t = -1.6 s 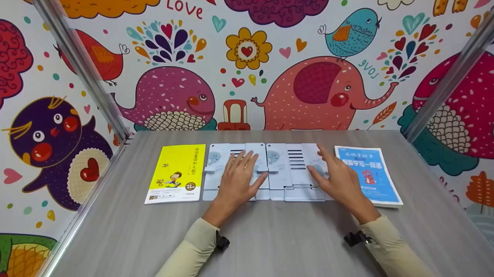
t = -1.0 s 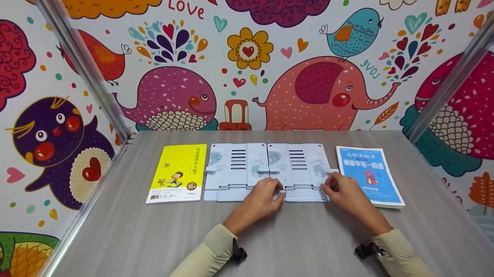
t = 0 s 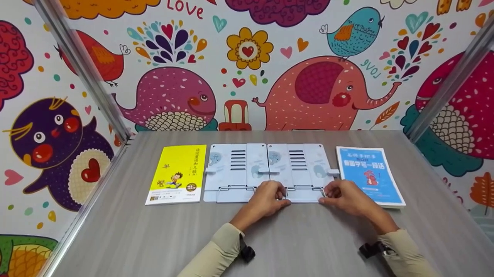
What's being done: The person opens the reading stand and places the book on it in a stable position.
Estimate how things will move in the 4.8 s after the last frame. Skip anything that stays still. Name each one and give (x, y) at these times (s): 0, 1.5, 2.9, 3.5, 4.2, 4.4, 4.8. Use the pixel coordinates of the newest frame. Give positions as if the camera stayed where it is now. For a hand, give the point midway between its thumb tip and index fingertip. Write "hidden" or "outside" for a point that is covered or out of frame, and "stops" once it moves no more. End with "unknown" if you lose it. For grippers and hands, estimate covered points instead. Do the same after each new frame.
pale blue folding reading stand: (299, 172) (300, 172) (300, 172) (302, 169) (307, 164) stops
left hand: (288, 204) (291, 203) (275, 171) (272, 165) (274, 160) stops
right hand: (321, 203) (323, 201) (326, 171) (333, 166) (340, 160) (341, 160) (344, 161)

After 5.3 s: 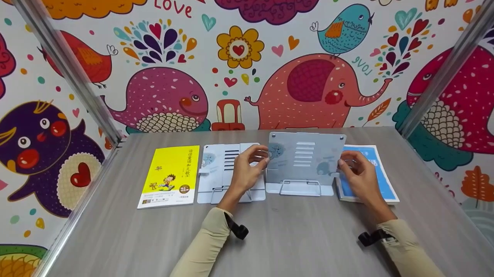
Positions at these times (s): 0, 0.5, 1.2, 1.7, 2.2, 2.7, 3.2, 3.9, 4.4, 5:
pale blue folding reading stand: (304, 162) (305, 165) (301, 169) (299, 170) (295, 170) (290, 170) (288, 170) (288, 170) (287, 170) (283, 167)
left hand: (268, 157) (269, 162) (266, 164) (265, 162) (267, 158) (271, 158) (273, 156) (303, 184) (301, 184) (282, 170)
right hand: (340, 161) (341, 166) (338, 177) (336, 186) (328, 195) (313, 203) (307, 204) (312, 188) (312, 190) (307, 190)

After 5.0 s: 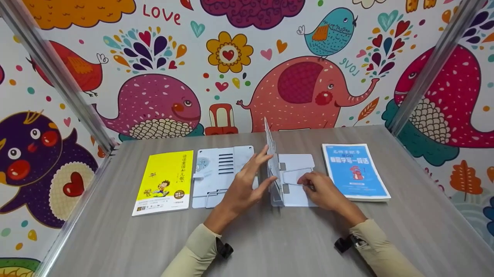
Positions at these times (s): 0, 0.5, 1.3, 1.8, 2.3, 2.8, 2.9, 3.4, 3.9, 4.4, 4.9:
pale blue folding reading stand: (276, 168) (276, 168) (286, 166) (294, 166) (295, 166) (295, 166) (295, 166) (295, 165) (294, 162) (294, 158) (297, 158)
left hand: (274, 172) (272, 169) (292, 170) (306, 176) (299, 173) (277, 161) (277, 162) (277, 163) (275, 166) (272, 172) (273, 177)
right hand: (301, 190) (300, 189) (300, 189) (300, 191) (299, 187) (289, 193) (289, 194) (290, 197) (303, 191) (316, 183) (325, 177)

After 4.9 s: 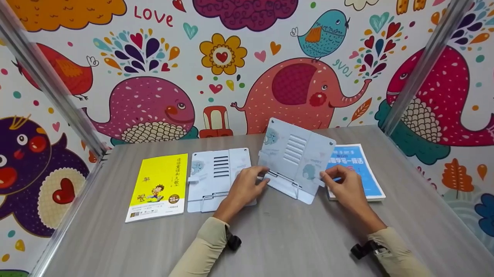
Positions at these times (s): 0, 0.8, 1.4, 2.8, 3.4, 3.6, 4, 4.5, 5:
blue book with white border: (350, 171) (350, 171) (350, 171) (350, 171) (353, 174) (354, 174) (357, 167) (348, 164) (323, 162)
left hand: (269, 179) (276, 191) (275, 187) (326, 194) (334, 197) (334, 198) (331, 195) (327, 190) (299, 184)
right hand: (321, 178) (321, 166) (319, 161) (369, 175) (373, 177) (375, 177) (381, 171) (373, 163) (352, 159)

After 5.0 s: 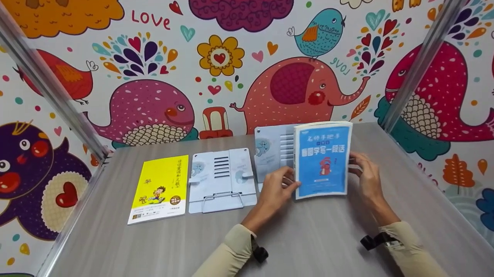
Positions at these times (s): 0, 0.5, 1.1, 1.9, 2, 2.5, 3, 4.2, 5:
blue book with white border: (322, 160) (308, 151) (299, 141) (295, 149) (295, 150) stops
left hand: (299, 182) (282, 167) (272, 156) (271, 163) (271, 164) (270, 165) (270, 165) (268, 165) (265, 169)
right hand: (352, 157) (332, 153) (323, 143) (319, 151) stops

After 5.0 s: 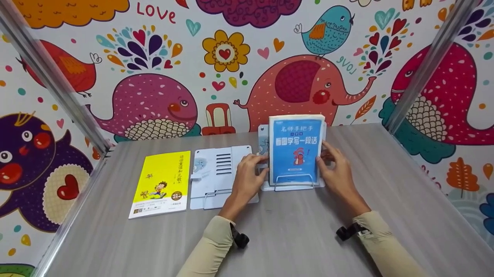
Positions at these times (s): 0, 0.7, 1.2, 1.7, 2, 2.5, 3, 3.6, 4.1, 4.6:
left hand: (268, 167) (256, 169) (239, 177) (223, 186) (217, 192) (212, 199) (209, 205) (208, 205) (207, 207) (206, 209)
right hand: (319, 152) (317, 150) (282, 164) (252, 188) (244, 198) (243, 202) (241, 206) stops

